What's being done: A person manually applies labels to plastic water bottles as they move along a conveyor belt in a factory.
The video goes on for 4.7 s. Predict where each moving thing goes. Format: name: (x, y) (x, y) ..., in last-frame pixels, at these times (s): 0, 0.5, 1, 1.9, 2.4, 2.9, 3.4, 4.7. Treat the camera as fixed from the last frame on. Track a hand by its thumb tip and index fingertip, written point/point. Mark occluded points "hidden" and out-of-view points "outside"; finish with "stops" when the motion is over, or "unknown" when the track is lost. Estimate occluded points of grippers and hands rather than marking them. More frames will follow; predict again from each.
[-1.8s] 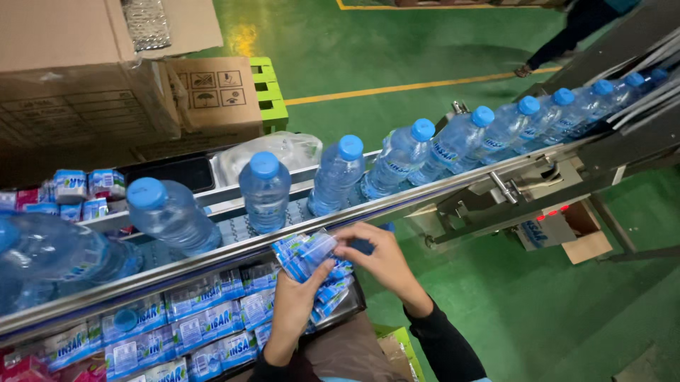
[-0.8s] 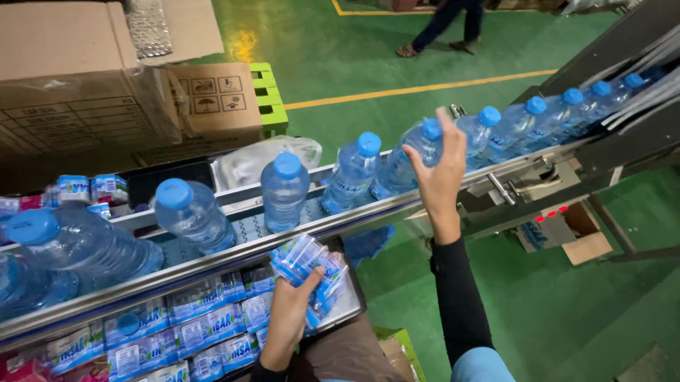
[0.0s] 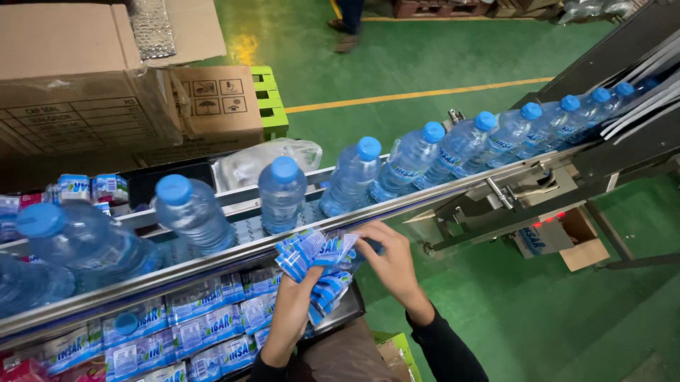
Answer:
bunch of blue bottle labels: (314, 270) (319, 274) (290, 268) (313, 281) (305, 277) (298, 269) (312, 272) (315, 273)
blue label sleeve: (338, 250) (416, 132) (415, 164) (486, 152) (486, 152) (486, 152) (486, 152) hidden
blue label sleeve: hidden hidden hidden (416, 161) (428, 133) (553, 130) stops
blue label sleeve: hidden hidden hidden hidden hidden hidden (345, 258) (495, 146)
left hand: (320, 261)/(320, 248) (328, 262)/(337, 254) (306, 258)/(308, 246) (334, 280)/(332, 269) (318, 271)/(319, 252) (320, 262)/(314, 250) (319, 261)/(324, 274) (332, 266)/(332, 257)
right hand: (352, 238)/(348, 238) (410, 132)/(409, 132) (399, 160)/(464, 129) (416, 172)/(417, 158) (427, 124)/(425, 120) (424, 153)/(481, 127) (350, 254)/(347, 265) (421, 175)/(457, 157)

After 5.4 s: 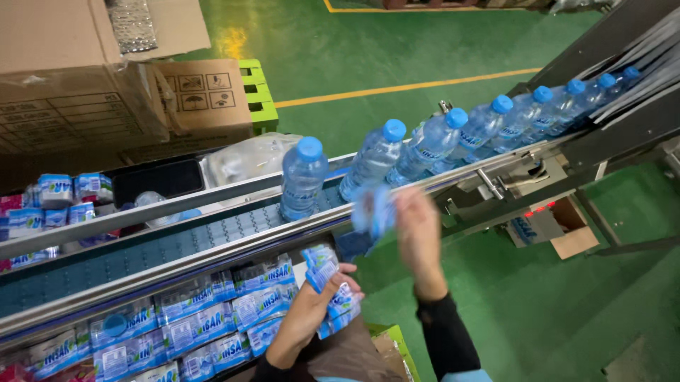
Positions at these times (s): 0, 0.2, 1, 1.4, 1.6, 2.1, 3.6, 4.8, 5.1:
bunch of blue bottle labels: (329, 284) (319, 285) (279, 275) (262, 293) (266, 290) (264, 296) (255, 293) (243, 286) (163, 277)
blue label sleeve: (374, 210) (434, 134) (417, 170) (417, 170) (417, 170) (417, 170) hidden hidden hidden
left hand: (340, 274)/(355, 271) (334, 277)/(347, 272) (292, 268)/(299, 257) (287, 285)/(297, 268) (278, 282)/(297, 269) (248, 280)/(286, 271) (255, 289)/(279, 289) (249, 279)/(269, 285) (170, 289)/(153, 262)
right hand: (398, 200)/(397, 204) (431, 144)/(423, 136) (406, 198)/(415, 184) (297, 295)/(290, 277) (302, 291)/(299, 288) (289, 305)/(282, 302) (305, 307)/(314, 281) (290, 313)/(285, 292) (335, 215)/(333, 197)

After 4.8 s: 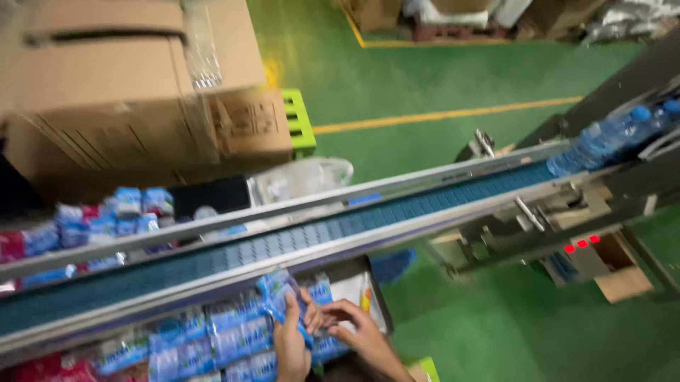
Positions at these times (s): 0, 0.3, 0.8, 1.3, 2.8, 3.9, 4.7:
bunch of blue bottle labels: (285, 300) (215, 287) (222, 287) (222, 290) stops
left hand: (291, 294)/(309, 302) (219, 299)/(208, 272) (224, 290)/(214, 271) (229, 293)/(212, 271) (229, 296)/(209, 274) stops
right hand: (328, 330)/(322, 309) (373, 237)/(372, 220) (387, 232)/(383, 218) (387, 237)/(386, 222) stops

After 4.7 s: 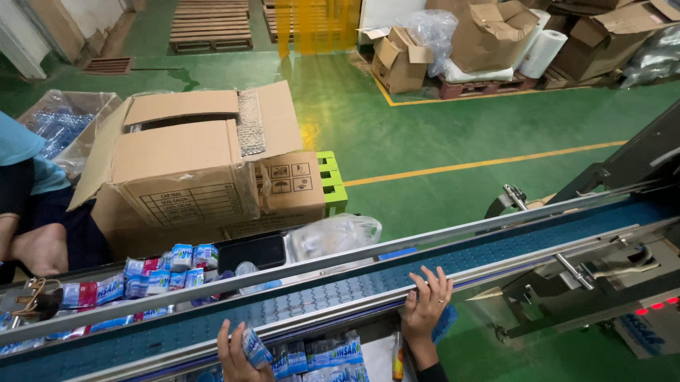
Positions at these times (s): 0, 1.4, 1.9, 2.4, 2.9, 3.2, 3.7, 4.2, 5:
right hand: (416, 292)/(410, 278) (415, 292)/(410, 278) (415, 292)/(410, 277) (415, 293)/(410, 278) (416, 293)/(410, 278) (415, 293)/(411, 278) (416, 294)/(421, 290) stops

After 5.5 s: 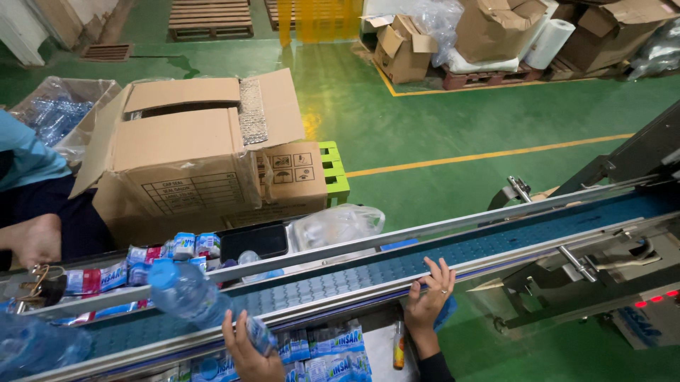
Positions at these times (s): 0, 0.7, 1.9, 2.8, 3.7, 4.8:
bunch of blue bottle labels: (260, 334) (307, 375) (339, 361) (328, 359) (327, 352) (336, 351)
blue label sleeve: hidden hidden (342, 345) (370, 323) (357, 336) (390, 232)
left hand: (261, 344)/(243, 312) (307, 352)/(317, 363) (344, 357)/(347, 351) (330, 354)/(346, 345) (319, 344)/(338, 324) (344, 340)/(348, 322)
right hand: (420, 284)/(421, 283) (414, 312)/(415, 307) (362, 339)/(361, 343) (355, 366)/(392, 306) (359, 354)/(369, 319) (396, 217)/(397, 210)

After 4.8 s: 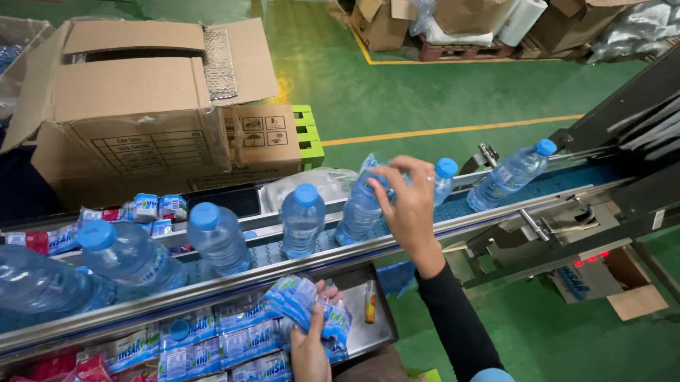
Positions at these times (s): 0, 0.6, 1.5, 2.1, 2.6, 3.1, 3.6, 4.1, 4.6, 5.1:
bunch of blue bottle labels: (308, 311) (317, 307) (340, 307) (353, 315) (349, 312) (335, 299) (340, 294) (350, 302) (335, 302) (331, 300)
blue label sleeve: (372, 178) (414, 195) (585, 154) (585, 154) (585, 154) (585, 154) (585, 154) (585, 154) hidden hidden
blue label sleeve: hidden hidden (353, 280) (441, 214) (464, 161) (462, 187) (516, 173) stops
blue label sleeve: hidden hidden hidden hidden hidden hidden (361, 276) (465, 177) (476, 157) (476, 186)
left hand: (316, 301)/(320, 284) (328, 300)/(332, 285) (354, 302)/(363, 298) (364, 306)/(377, 304) (360, 306)/(373, 300) (348, 296)/(348, 296) (354, 290)/(351, 282) (368, 299)/(378, 297) (348, 299)/(346, 293) (348, 297)/(350, 293)
right hand: (371, 178)/(373, 169) (391, 205)/(441, 162) (351, 320)/(354, 282) (442, 225)/(440, 229) (459, 164)/(455, 167) (442, 188)/(496, 168) (370, 285)/(372, 273) (462, 188)/(459, 173) (468, 156)/(478, 148) (468, 179)/(516, 158)

